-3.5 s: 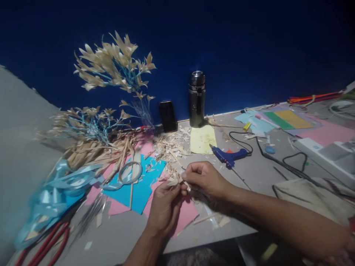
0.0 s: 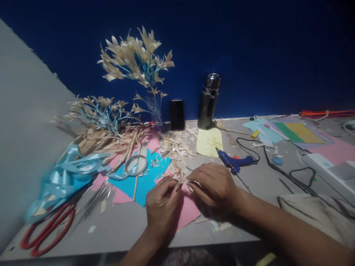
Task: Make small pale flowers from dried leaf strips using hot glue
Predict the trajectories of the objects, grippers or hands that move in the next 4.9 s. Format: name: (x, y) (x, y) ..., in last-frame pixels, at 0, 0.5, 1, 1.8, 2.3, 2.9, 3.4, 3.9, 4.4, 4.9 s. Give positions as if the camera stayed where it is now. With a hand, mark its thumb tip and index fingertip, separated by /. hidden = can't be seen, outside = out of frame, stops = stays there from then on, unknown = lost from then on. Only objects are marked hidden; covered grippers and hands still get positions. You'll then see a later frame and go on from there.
small pale leaf flower: (184, 183) (181, 180) (187, 182) (188, 180) (189, 181) (187, 184) (188, 183) (191, 186) (191, 190) (194, 195)
left hand: (179, 183)/(182, 190) (177, 180)/(182, 181) (190, 181)/(183, 185) (186, 177)/(187, 180) (191, 179)/(190, 180) (191, 186)/(186, 186) (196, 185)/(187, 182) (196, 187)/(188, 188) (199, 192)/(192, 188) (200, 201)/(190, 196)
right hand: (190, 185)/(188, 184) (185, 180)/(189, 183) (192, 179)/(193, 184) (193, 174)/(193, 176) (194, 176)/(193, 179) (197, 174)/(188, 170) (195, 178)/(190, 178) (191, 181)/(192, 181) (191, 180)/(193, 182) (193, 189)/(196, 192)

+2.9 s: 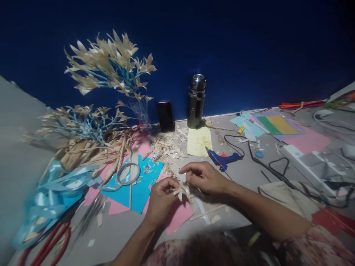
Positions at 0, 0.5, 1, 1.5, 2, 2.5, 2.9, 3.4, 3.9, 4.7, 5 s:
small pale leaf flower: (180, 191) (181, 190) (184, 192) (184, 196) (187, 201) (186, 198) (186, 195) (187, 188) (173, 183) (156, 181) (154, 178)
left hand: (184, 192)/(179, 193) (188, 191)/(180, 189) (188, 193)/(181, 194) (191, 197)/(185, 194) (192, 206)/(183, 202) (192, 204)/(182, 201) (193, 204)/(186, 197) (184, 190)/(183, 190) (178, 184)/(175, 187) (160, 180)/(158, 181) (158, 177)/(157, 179)
right hand: (188, 181)/(180, 177) (187, 186)/(182, 186) (183, 190)/(184, 189) (183, 189)/(185, 189) (185, 196)/(188, 198) (188, 195)/(187, 197) (191, 192)/(188, 196) (188, 186)/(187, 186) (185, 177)/(184, 177) (199, 158)/(201, 163) (196, 134)/(198, 138)

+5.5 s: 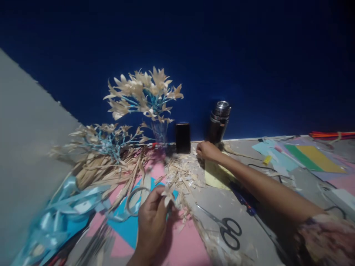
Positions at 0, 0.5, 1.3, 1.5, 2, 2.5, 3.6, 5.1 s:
small pale leaf flower: (168, 196) (171, 200) (171, 203) (167, 198) (163, 196) (170, 202) (206, 206) (205, 208)
left hand: (171, 193)/(169, 198) (170, 196)/(168, 199) (173, 201)/(172, 205) (170, 196)/(171, 203) (167, 192)/(168, 200) (175, 198)/(171, 199) (210, 203)/(199, 202) (213, 211)/(204, 205)
right hand: (195, 155)/(196, 152) (203, 154)/(202, 157) (206, 159)/(204, 161) (197, 150)/(197, 148) (189, 149)/(190, 145) (200, 158)/(198, 159) (219, 211)/(209, 199) (214, 216)/(212, 212)

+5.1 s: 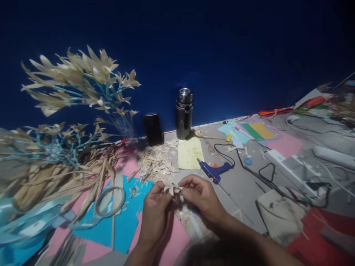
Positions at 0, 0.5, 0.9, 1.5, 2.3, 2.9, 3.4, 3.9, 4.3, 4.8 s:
small pale leaf flower: (171, 189) (173, 192) (172, 188) (176, 194) (177, 190) (167, 169) (178, 161) (183, 164) stops
small pale leaf petal: (177, 191) (179, 194) (181, 180) (185, 192) (186, 193) hidden hidden hidden hidden hidden
blue hot glue gun: (212, 171) (212, 171) (212, 171) (212, 171) (212, 171) (210, 172) (218, 166) (214, 177) stops
left hand: (177, 190)/(172, 187) (176, 193)/(171, 194) (180, 190)/(173, 186) (183, 194)/(179, 193) (184, 192)/(178, 190) (173, 169)/(164, 170) (184, 161)/(174, 162) (188, 165)/(182, 166) stops
right hand: (178, 194)/(179, 191) (179, 202)/(182, 200) (183, 184)/(181, 187) (184, 191)/(184, 195) (184, 187)/(187, 193) (217, 170)/(209, 167) (217, 171)/(213, 161) (213, 186)/(209, 177) (213, 186)/(210, 180) (210, 186)/(210, 181)

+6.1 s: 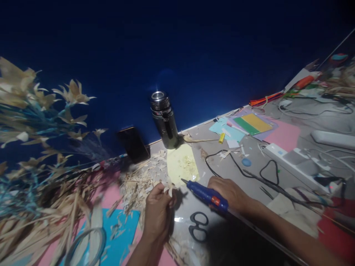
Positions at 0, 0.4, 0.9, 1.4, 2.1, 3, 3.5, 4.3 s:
small pale leaf flower: (169, 188) (167, 189) (177, 206) (178, 216) (171, 231) (178, 242) (180, 245) (172, 233)
blue hot glue gun: (209, 196) (207, 187) (212, 196) stops
left hand: (177, 190)/(169, 192) (175, 189)/(169, 193) (184, 206)/(175, 206) (183, 214)/(176, 209) (178, 233)/(169, 231) (174, 234)/(165, 229) (178, 236)/(174, 235) (177, 234)/(170, 223)
right hand: (205, 205)/(209, 198) (220, 193)/(208, 187) (188, 215)/(193, 208) (184, 221)/(189, 213) (188, 228)/(184, 228) (182, 231)/(177, 239) (185, 233)/(177, 239) (170, 226)/(175, 232)

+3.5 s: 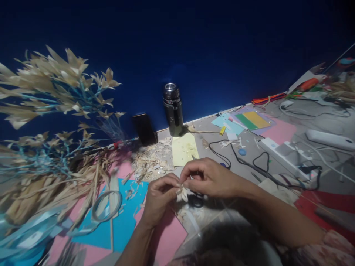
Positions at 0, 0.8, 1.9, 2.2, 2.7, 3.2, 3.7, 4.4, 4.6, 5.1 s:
small pale leaf flower: (184, 192) (178, 186) (169, 182) (169, 182) (175, 183) (177, 188) (175, 187) (172, 180) (175, 179) (176, 178)
left hand: (182, 187)/(179, 188) (181, 186)/(176, 182) (178, 184)/(172, 183) (175, 183)/(169, 184) (179, 183)/(179, 185) (180, 190)/(176, 193) (180, 188)/(176, 189) (174, 179)/(170, 182) (172, 178)/(171, 180) (169, 180)/(171, 183)
right hand: (187, 184)/(182, 187) (177, 180)/(180, 185) (175, 178)/(177, 185) (175, 185)/(175, 183) (177, 182)/(179, 181) (179, 184)/(181, 185) (178, 186)/(180, 188) (179, 181)/(177, 183) (178, 179)/(179, 183) (186, 162)/(184, 173)

